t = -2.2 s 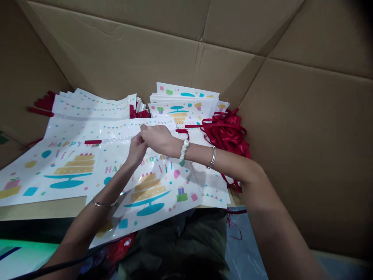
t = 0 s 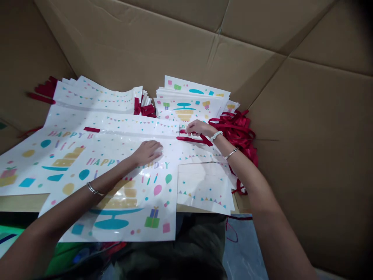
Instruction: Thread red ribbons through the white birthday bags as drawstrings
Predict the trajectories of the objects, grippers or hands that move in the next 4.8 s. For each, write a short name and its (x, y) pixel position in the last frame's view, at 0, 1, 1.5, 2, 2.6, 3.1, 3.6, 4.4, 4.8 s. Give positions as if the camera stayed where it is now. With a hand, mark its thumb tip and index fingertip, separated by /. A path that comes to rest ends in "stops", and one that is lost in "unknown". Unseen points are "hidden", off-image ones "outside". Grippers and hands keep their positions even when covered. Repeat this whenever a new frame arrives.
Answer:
red drawstring ribbon: (194, 139) hidden hidden (195, 137) (188, 137) (184, 136) (183, 136) (184, 135) (182, 133)
left hand: (162, 152)/(164, 147) (171, 145)/(172, 138) (170, 144)/(172, 138) (170, 144)/(172, 138) (170, 144)/(172, 138) (170, 144)/(172, 138) (169, 144)/(172, 138) (182, 140)/(181, 136) (182, 136)/(180, 137)

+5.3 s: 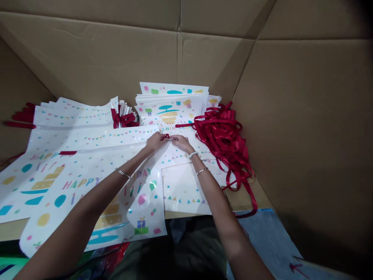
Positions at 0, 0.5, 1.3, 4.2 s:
red drawstring ribbon: (166, 136) (165, 136) (160, 143) (161, 143)
left hand: (167, 139)/(165, 140) (166, 136)/(165, 137) (161, 143)/(157, 143) (157, 150)/(157, 152)
right hand: (173, 141)/(169, 139) (172, 142)/(169, 140) (164, 140)/(160, 141) (176, 143)/(176, 147)

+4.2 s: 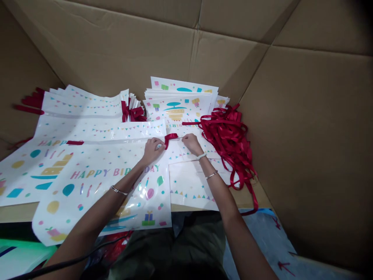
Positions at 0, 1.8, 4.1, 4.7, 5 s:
white birthday bag: (110, 179) (111, 181) (158, 173) stops
red drawstring ribbon: (169, 138) (166, 142) (188, 134) stops
right hand: (183, 140)/(183, 143) (162, 144)/(163, 148) (190, 138)/(189, 139) stops

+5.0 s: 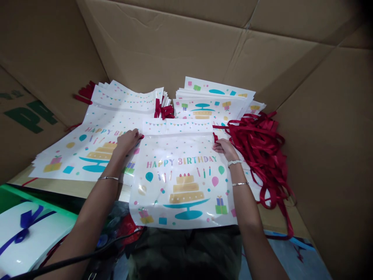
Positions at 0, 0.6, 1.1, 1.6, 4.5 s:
left hand: (141, 136)/(138, 137) (141, 133)/(138, 135) (141, 128)/(138, 131) (132, 123)/(134, 127) (140, 132)/(138, 134)

